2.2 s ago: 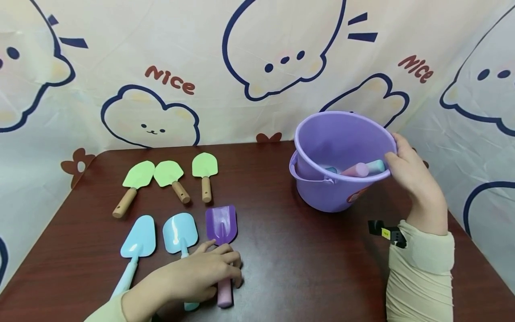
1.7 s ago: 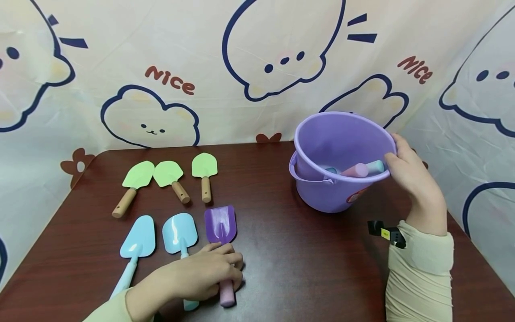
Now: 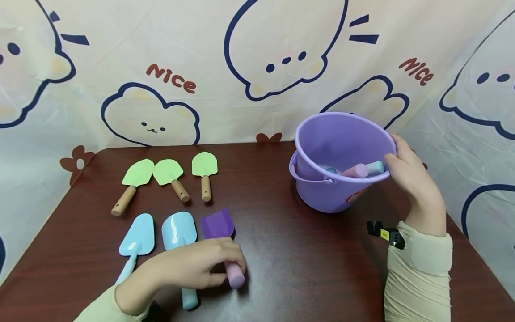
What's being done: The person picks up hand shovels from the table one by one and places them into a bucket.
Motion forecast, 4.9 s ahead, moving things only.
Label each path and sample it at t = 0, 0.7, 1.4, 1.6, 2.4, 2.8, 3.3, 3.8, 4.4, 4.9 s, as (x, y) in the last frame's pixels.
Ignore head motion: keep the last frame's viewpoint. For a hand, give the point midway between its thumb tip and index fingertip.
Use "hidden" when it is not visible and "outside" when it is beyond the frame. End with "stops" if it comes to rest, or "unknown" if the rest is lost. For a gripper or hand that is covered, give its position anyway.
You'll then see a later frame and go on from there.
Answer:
purple shovel with pink handle: (223, 241) (224, 232) (228, 230) (229, 227) (242, 213) (247, 199) (246, 180) (248, 164) (249, 140) (253, 117)
left hand: (230, 276) (235, 255) (236, 235) (238, 232) (247, 214) (247, 197) (244, 172) (243, 148) (241, 119) (246, 93)

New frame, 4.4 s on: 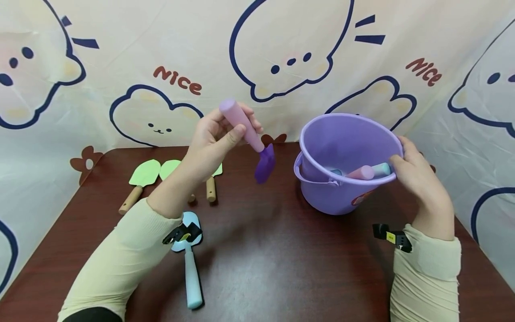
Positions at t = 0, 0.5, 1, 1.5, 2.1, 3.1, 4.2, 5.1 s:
purple shovel with pink handle: (253, 141) (258, 119) (273, 92) (301, 80) (322, 103) (323, 137) (339, 162) (346, 170)
left hand: (246, 121) (250, 95) (265, 63) (294, 48) (317, 73) (323, 119) (341, 168) (348, 178)

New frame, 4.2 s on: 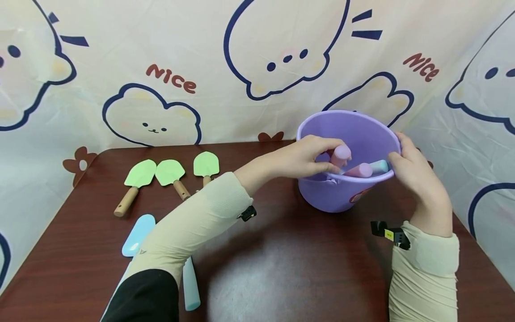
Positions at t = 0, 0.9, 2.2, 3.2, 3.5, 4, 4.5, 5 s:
purple shovel with pink handle: (337, 160) (344, 168) (348, 173) stops
left hand: (338, 167) (346, 177) (292, 164) (216, 183) (212, 194) (206, 197) (208, 194) (214, 194)

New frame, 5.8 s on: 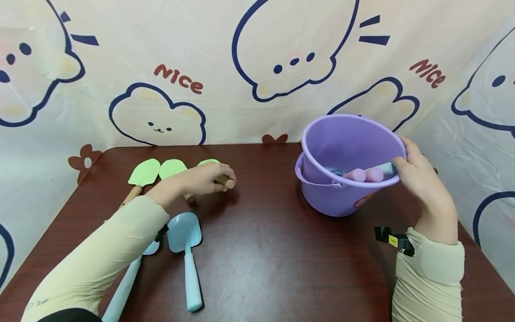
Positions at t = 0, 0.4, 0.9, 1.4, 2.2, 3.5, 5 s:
green shovel with wooden handle: (218, 174) (222, 173) (223, 167) (219, 161) (223, 157) (248, 146) (294, 93)
left hand: (226, 186) (228, 179) (230, 172) (228, 158) (225, 147) (245, 126) (283, 62)

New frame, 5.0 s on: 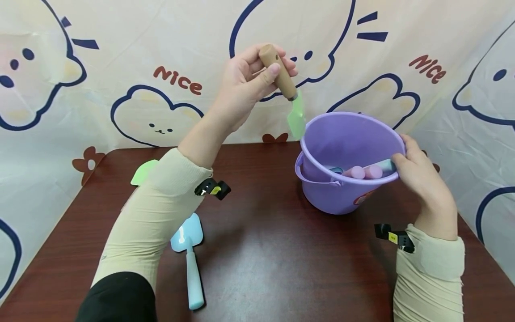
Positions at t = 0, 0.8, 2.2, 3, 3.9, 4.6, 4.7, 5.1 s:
green shovel with wooden handle: (289, 92) (324, 118) (339, 151) (341, 157) (341, 160) hidden hidden hidden
left hand: (279, 62) (320, 93) (346, 152) (339, 163) (339, 166) (340, 161) (335, 159) (308, 161)

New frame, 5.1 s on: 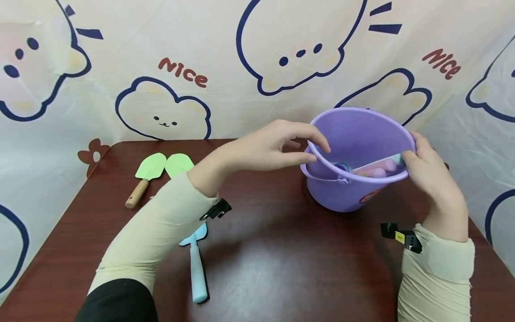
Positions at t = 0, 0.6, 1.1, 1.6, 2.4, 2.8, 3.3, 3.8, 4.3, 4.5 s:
left hand: (316, 159) (262, 180) (213, 200) (193, 225) (193, 265) (187, 267) (185, 271) (191, 269) (194, 279) (196, 278)

